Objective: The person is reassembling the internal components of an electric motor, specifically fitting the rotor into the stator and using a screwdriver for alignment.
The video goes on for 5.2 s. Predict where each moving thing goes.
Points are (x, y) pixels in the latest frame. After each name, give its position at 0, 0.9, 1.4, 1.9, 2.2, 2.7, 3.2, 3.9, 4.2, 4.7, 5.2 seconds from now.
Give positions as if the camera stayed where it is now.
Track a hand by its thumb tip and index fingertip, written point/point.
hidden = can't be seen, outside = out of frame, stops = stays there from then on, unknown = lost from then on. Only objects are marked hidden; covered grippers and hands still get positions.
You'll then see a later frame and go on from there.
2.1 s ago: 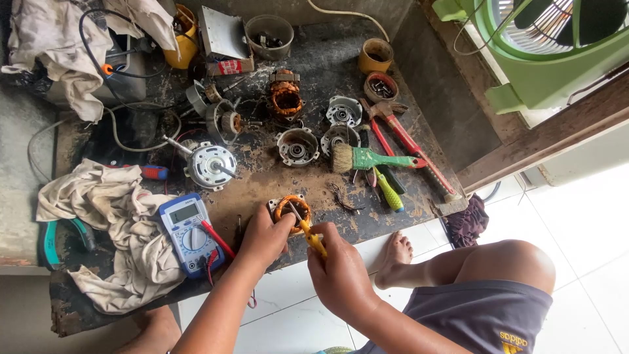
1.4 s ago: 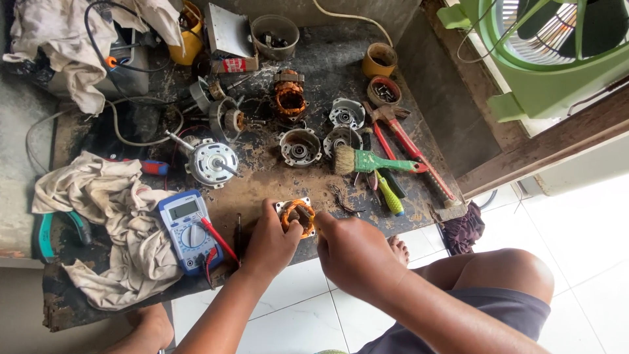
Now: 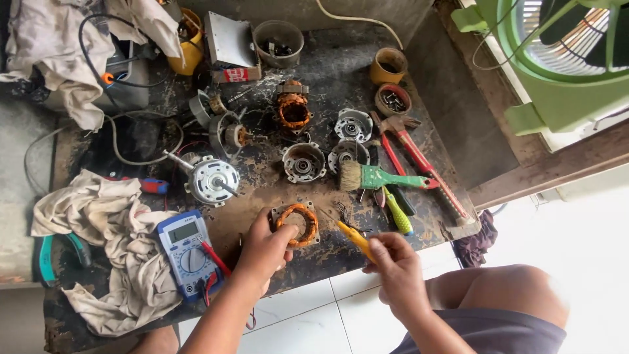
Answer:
copper-wound motor stator: (296, 225) (296, 235) (302, 241) (302, 237) (303, 238) (306, 237) (307, 239) (301, 244) (297, 242) (305, 236) (310, 234)
yellow-handled screwdriver: (354, 236) (333, 235) stops
left hand: (293, 229)/(292, 214) (287, 248)/(301, 210) (275, 252)/(309, 215) (284, 239)/(279, 214) (286, 243)/(289, 253) (298, 256)/(305, 250) (295, 252)/(300, 255) (288, 259)/(282, 265) (276, 256)/(288, 255) (288, 248)/(292, 245) (299, 242)/(301, 231)
right hand: (371, 246)/(369, 242) (305, 248)/(316, 228) (297, 264)/(309, 228) (300, 261)/(318, 240) (291, 263)/(320, 247) (295, 258)/(322, 249) (291, 260)/(322, 254) (284, 267)/(311, 257) (286, 271)/(297, 254) (299, 256)/(302, 247) (302, 251)/(304, 242)

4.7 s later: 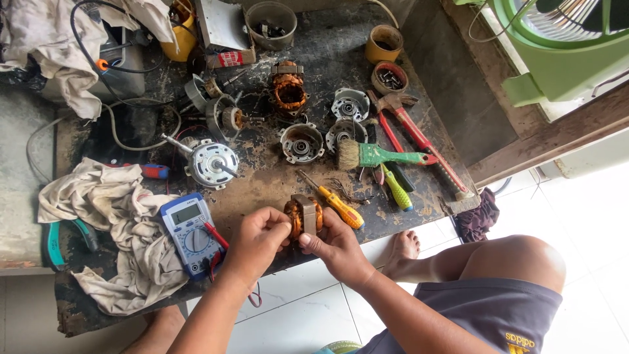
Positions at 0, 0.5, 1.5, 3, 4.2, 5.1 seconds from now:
left hand: (288, 229)/(292, 226) (299, 223)/(301, 212) (297, 222)/(296, 221) (299, 222)/(303, 217) (300, 224)/(297, 225) (297, 217)/(280, 197)

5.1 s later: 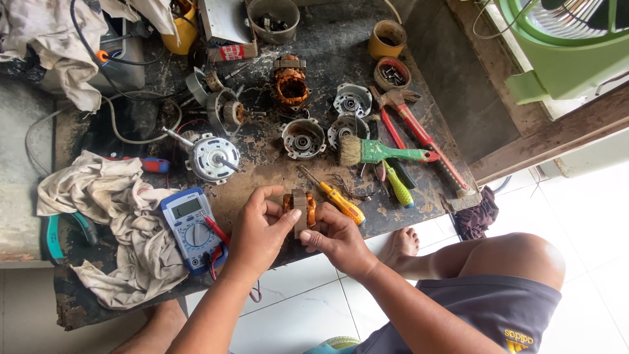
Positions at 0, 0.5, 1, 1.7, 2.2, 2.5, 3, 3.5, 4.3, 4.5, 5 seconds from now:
copper-wound motor stator: (299, 210) (299, 208) (300, 205) (296, 202) (296, 207) (300, 203) (301, 202) (299, 201) (287, 193) stops
left hand: (298, 212)/(281, 191) (292, 213)/(281, 187) (281, 207)/(282, 185) (286, 209)/(278, 186) (286, 203)/(273, 181) (283, 201)/(272, 175) (288, 198)/(279, 176) (305, 219)/(283, 175) (289, 200)/(272, 170) (289, 200)/(274, 172) (291, 207)/(278, 169)
right hand: (297, 233)/(305, 230) (309, 222)/(305, 216) (317, 211)/(308, 213) (305, 221)/(303, 216) (304, 226)/(301, 218) (312, 219)/(305, 217) (319, 213)/(307, 213) (313, 215)/(304, 222) (351, 212)/(351, 198) (340, 219)/(342, 206) (349, 226)/(348, 214)

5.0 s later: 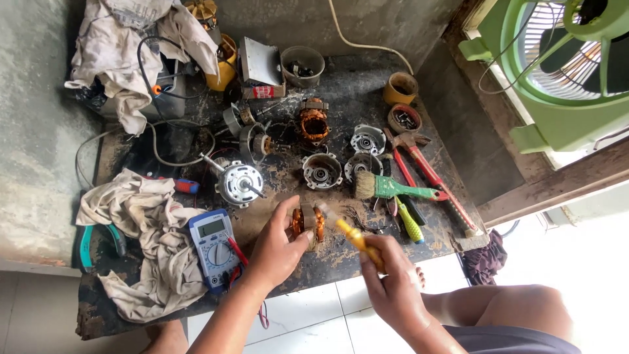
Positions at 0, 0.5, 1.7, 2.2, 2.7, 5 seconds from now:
copper-wound motor stator: (308, 224) (301, 235) (297, 242) (295, 243) (296, 244) hidden
yellow-handled screwdriver: (352, 234) (353, 238) (341, 253) (353, 238) (341, 252) hidden
small motor with tan plastic impeller and red wires: (202, 14) (202, 14) (202, 14) (202, 14) (202, 14) outside
left hand: (310, 234)/(300, 199) (311, 223)/(295, 203) (288, 231)/(286, 208) (281, 226)/(279, 206) (280, 233)/(283, 211) unknown
right hand: (365, 257)/(365, 245) (365, 254)/(362, 245) (356, 269)/(354, 261) (366, 260)/(364, 242) (356, 267)/(349, 257) (215, 18)/outside

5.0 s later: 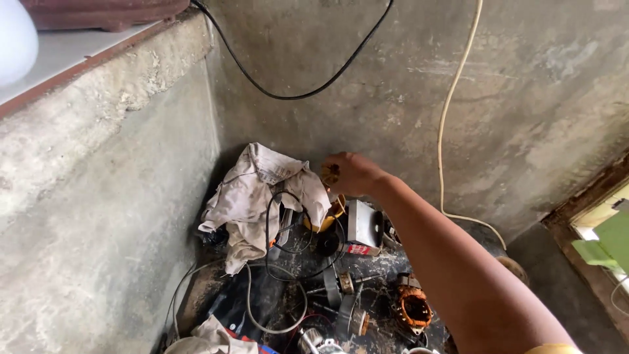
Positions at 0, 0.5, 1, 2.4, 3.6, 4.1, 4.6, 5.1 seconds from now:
small motor with tan plastic impeller and red wires: (331, 175) (333, 172) (323, 178) (328, 189) hidden outside outside outside
right hand: (335, 189)/(325, 166) (336, 188)/(325, 161) (320, 187)/(311, 169) (325, 208)/(313, 177) unknown

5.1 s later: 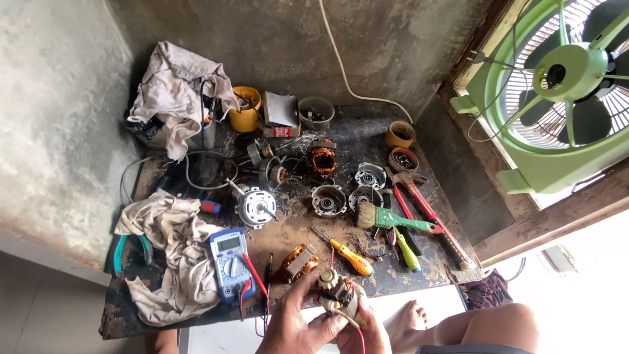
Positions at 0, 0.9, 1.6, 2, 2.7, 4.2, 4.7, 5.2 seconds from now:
small motor with tan plastic impeller and red wires: (339, 296) (315, 278) (308, 275) (310, 272) (321, 278) (333, 282) (321, 248) (326, 224)
left hand: (342, 316)/(331, 272) (318, 283)/(312, 268) (303, 271)/(303, 265) (305, 270)/(308, 264) (325, 283)/(314, 263) (340, 294)/(332, 280) (329, 259)/(319, 246) (332, 236)/(321, 219)
right hand: (360, 301)/(348, 282) (327, 328)/(340, 288) (328, 327)/(338, 294) (329, 322)/(339, 290) (324, 325)/(336, 285) (335, 325)/(323, 290) (328, 284)/(329, 266) (331, 251)/(323, 216)

